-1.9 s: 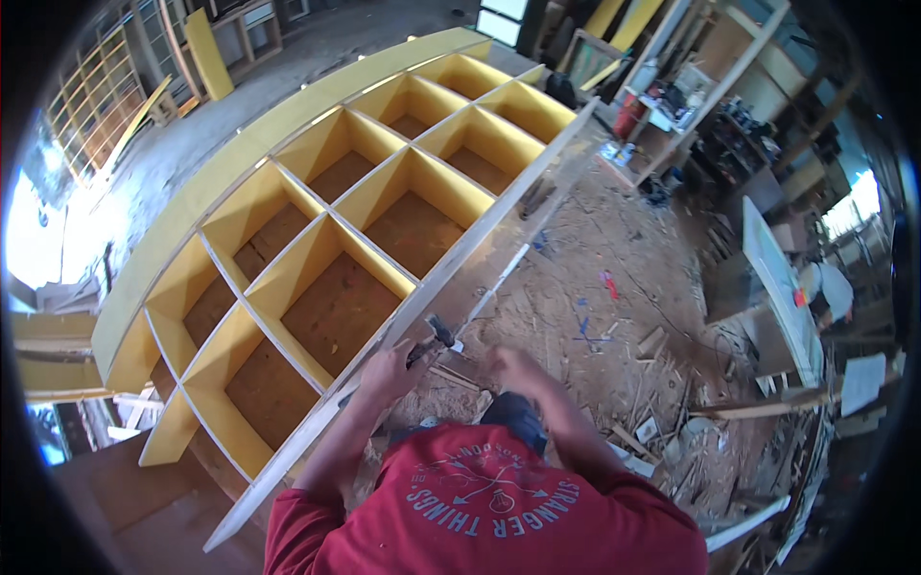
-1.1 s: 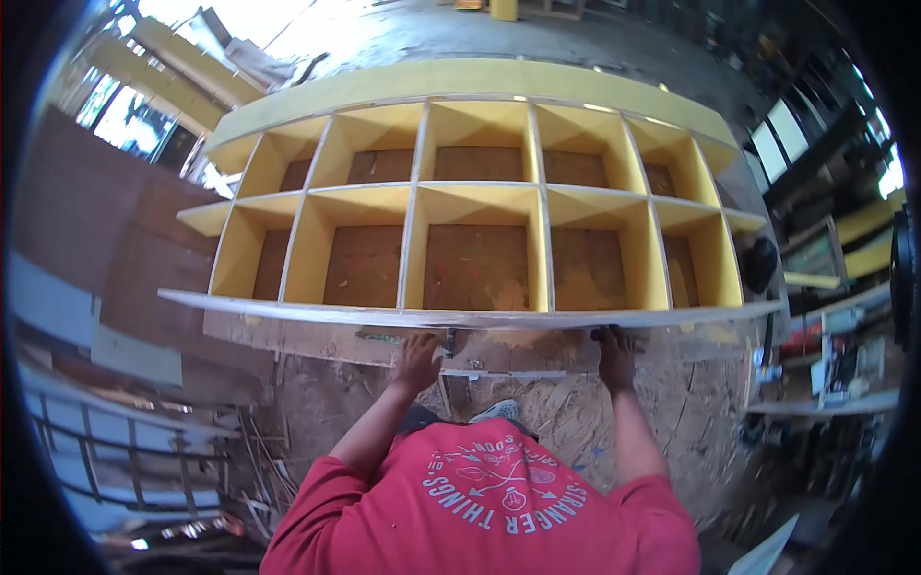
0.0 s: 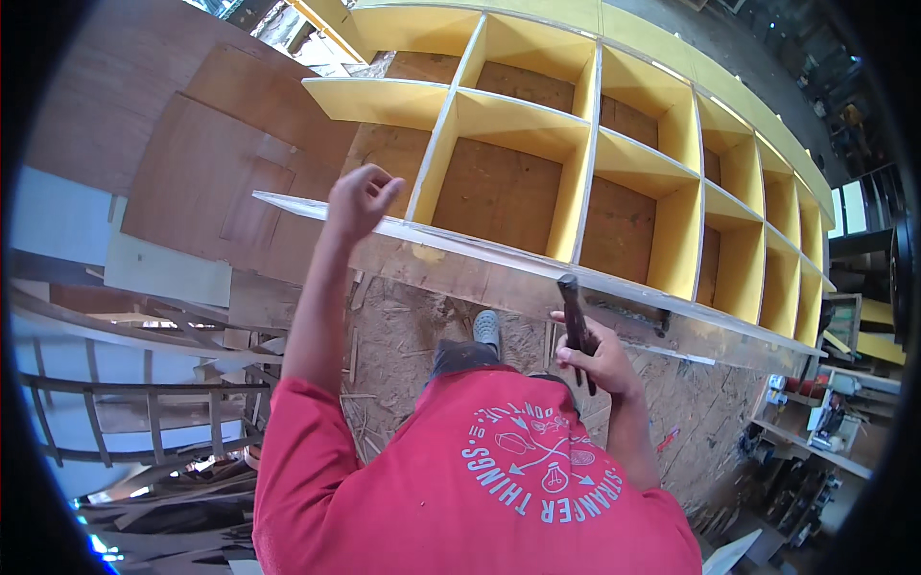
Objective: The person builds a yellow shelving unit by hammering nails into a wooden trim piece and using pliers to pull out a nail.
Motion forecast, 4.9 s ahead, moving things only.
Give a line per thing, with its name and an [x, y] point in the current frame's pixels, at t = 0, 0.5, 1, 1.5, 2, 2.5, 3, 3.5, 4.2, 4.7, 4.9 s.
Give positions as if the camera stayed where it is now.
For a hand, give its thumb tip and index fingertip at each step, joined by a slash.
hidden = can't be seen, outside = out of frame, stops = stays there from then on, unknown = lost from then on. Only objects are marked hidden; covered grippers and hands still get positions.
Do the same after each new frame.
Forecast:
dark pincer pliers: [577, 328] [440, 299] [424, 284] [435, 287] [426, 284] [436, 283] [437, 284] [422, 281] [433, 282] stops
right hand: [565, 343]/[555, 320] [434, 313]/[436, 309] [418, 289]/[417, 289] [431, 289]/[433, 294] [419, 287]/[417, 295] [431, 292]/[429, 298] [436, 288]/[435, 295] [422, 286]/[417, 292] [425, 290]/[432, 291] [425, 295]/[420, 286] [423, 299]/[432, 291]

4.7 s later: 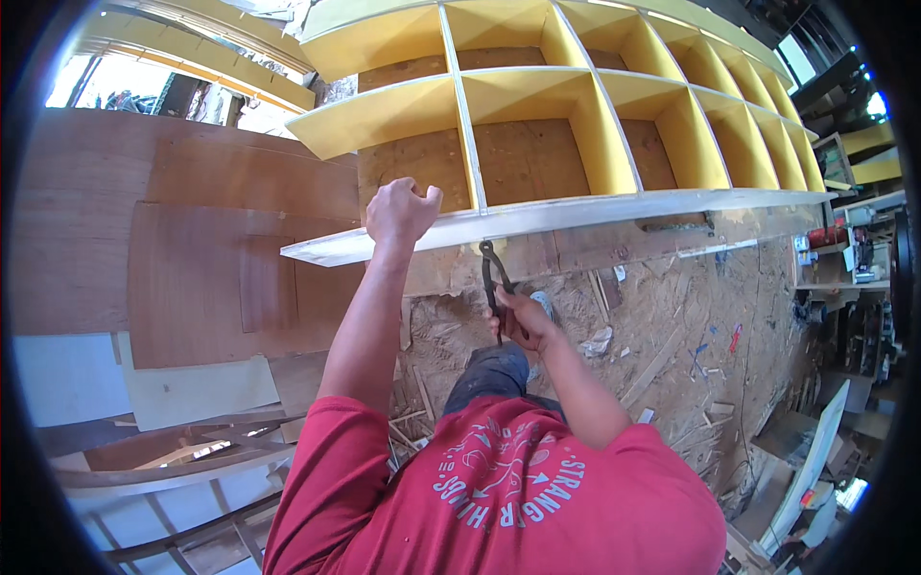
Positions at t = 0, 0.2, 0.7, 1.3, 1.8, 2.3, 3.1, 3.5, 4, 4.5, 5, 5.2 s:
dark pincer pliers: [495, 283] [498, 284] [493, 284] [496, 281] [497, 276] [512, 268] [512, 272] [503, 275] [562, 284] [662, 260] [724, 251] [729, 257]
small nail: hidden hidden hidden hidden hidden hidden hidden hidden hidden [618, 226] [693, 199] [683, 206]
left hand: [428, 191]/[414, 202] [432, 189]/[419, 199] [424, 195]/[411, 205] [428, 193]/[415, 206] [427, 194]/[414, 205] [429, 193]/[416, 204] [427, 194]/[414, 206] [427, 196]/[414, 207] [422, 193]/[405, 204] [627, 240]/[623, 226] [694, 198]/[691, 193] [686, 206]/[683, 203]
right hand: [499, 292]/[485, 287] [496, 299]/[498, 288] [490, 301]/[485, 303] [493, 290]/[488, 297] [490, 291]/[491, 297] [512, 286]/[515, 289] [512, 285]/[512, 290] [496, 289]/[495, 294] [558, 306]/[556, 297] [632, 290]/[642, 256] [693, 268]/[685, 260] [708, 259]/[703, 265]

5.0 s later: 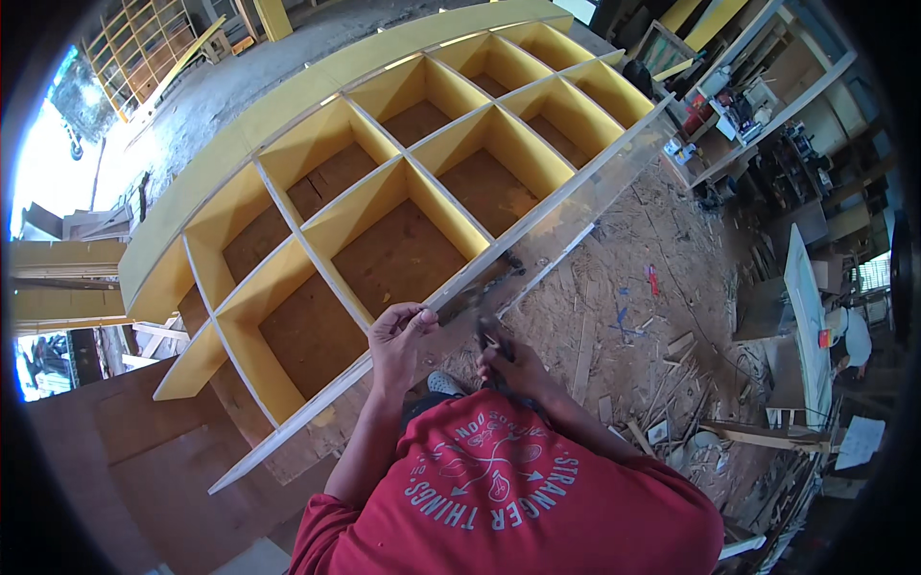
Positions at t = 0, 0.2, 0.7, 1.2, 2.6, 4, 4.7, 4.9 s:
metal hammer: [482, 289] [482, 289] [482, 289] [509, 307] [355, 445] [355, 440] [349, 436] [367, 447]
dark pincer pliers: [488, 342] [546, 288] [556, 222] stops
small nail: [427, 313] [426, 322] [427, 374] [328, 434] [321, 419] [322, 419] [312, 428] [312, 428]
left hand: [425, 314]/[425, 307] [425, 324]/[425, 318] [428, 380]/[424, 375] [332, 428]/[332, 425] [327, 413]/[328, 414] [325, 412]/[328, 415] [296, 430]/[303, 425] [254, 426]/[266, 427]
right hand: [483, 355]/[478, 344] [534, 291]/[533, 299] [500, 275]/[510, 263] [498, 281]/[512, 270] [384, 435]/[385, 422] [377, 424]/[374, 412] [393, 427]/[386, 417] [401, 424]/[393, 417]

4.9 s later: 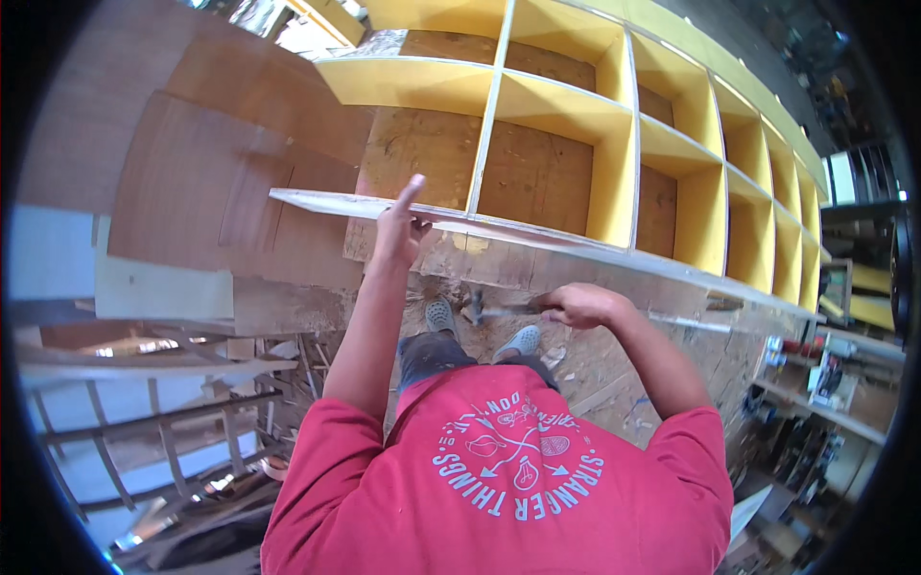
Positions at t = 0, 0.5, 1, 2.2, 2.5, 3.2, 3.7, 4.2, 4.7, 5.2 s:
metal hammer: [511, 310] [507, 320] [507, 291] [512, 344] [505, 332] [507, 340] [501, 270] [505, 341] [504, 266] [502, 351]
right hand: [547, 320]/[536, 307] [541, 318]/[521, 303] [538, 299]/[544, 293] [542, 329]/[549, 324] [537, 327]/[546, 320] [538, 319]/[540, 314] [534, 281]/[536, 277] [537, 334]/[532, 328] [533, 279]/[527, 269] [536, 341]/[529, 337]

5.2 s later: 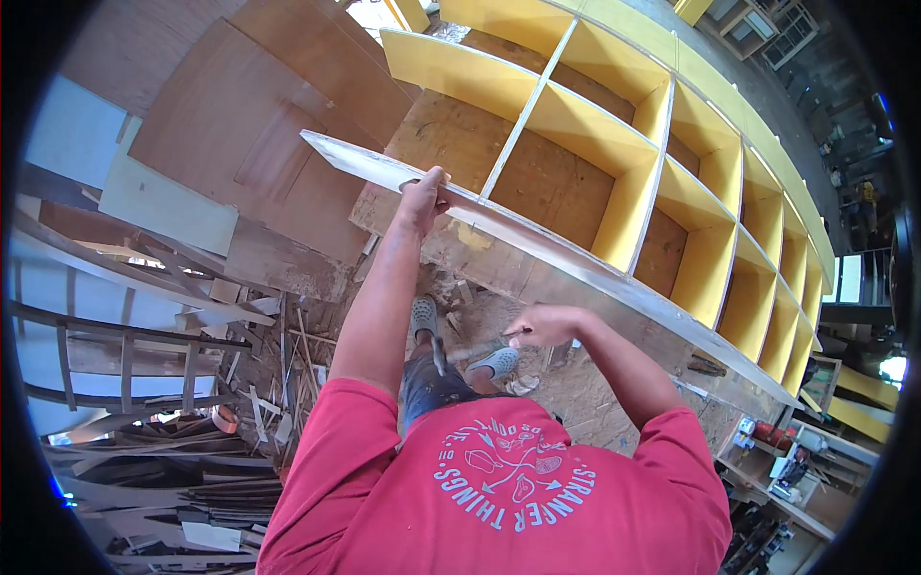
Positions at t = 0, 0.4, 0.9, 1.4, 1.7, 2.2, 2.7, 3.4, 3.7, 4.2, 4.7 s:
metal hammer: [478, 349] [483, 317] [484, 274] [478, 328] [471, 337] [496, 257] [489, 277] [491, 262] [515, 315] [512, 359] [594, 418]
left hand: [441, 170]/[444, 178] [442, 168]/[444, 175] [441, 170]/[442, 176] [442, 168]/[442, 176] [442, 170]/[441, 177] [443, 171]/[441, 178] [443, 170]/[440, 178] [446, 168]/[443, 174] [480, 172]/[435, 125] [512, 153]/[507, 142] [494, 149]/[493, 131]
right hand: [514, 347]/[508, 343] [520, 322]/[509, 310] [507, 299]/[509, 294] [519, 313]/[523, 313] [510, 337]/[502, 329] [513, 291]/[514, 283] [515, 297]/[508, 284] [513, 288]/[512, 274] [516, 353]/[528, 342] [495, 387]/[507, 383] [564, 445]/[567, 444]

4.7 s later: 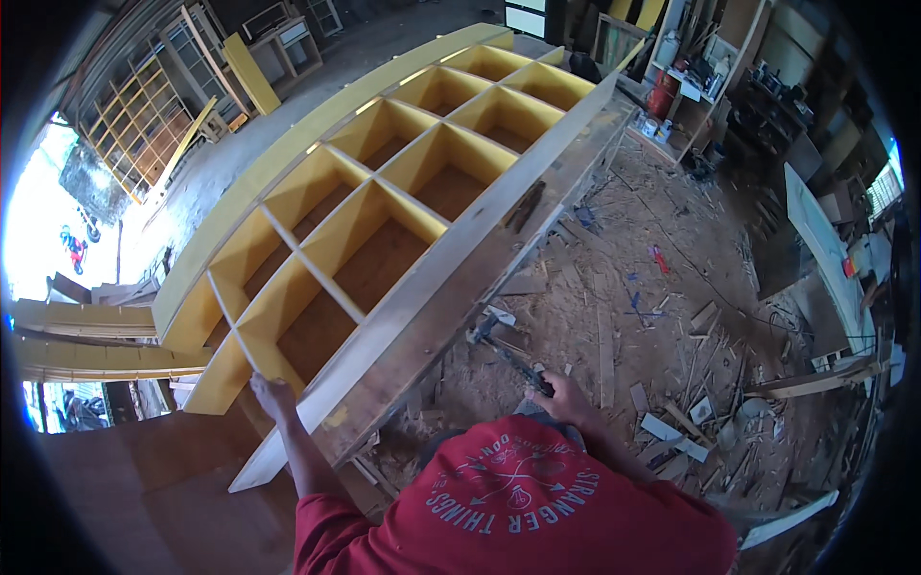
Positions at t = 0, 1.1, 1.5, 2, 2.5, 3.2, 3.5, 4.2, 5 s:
metal hammer: [514, 359] [709, 214] [718, 179] [705, 109] [691, 90] [642, 50] [618, 42] [543, 23] [472, 11]
black plastic bag: [584, 68] [584, 68] [584, 68] [584, 68] [580, 74] [612, 52] [602, 42] [542, 26] [526, 7]
left hand: [280, 377]/[269, 373] [631, 155]/[632, 154] [638, 112]/[637, 111] [615, 76]/[609, 74] [594, 84]/[576, 81] [601, 48]/[598, 49] [591, 42]/[589, 43] [543, 33]/[541, 36] [479, 9]/[475, 14]
right hand: [529, 396]/[537, 388] [699, 221]/[701, 229] [712, 181]/[712, 187] [704, 113]/[707, 118] [692, 92]/[693, 97] [647, 52]/[647, 55] [623, 44]/[622, 46] [550, 24]/[548, 27] [477, 9]/[471, 10]

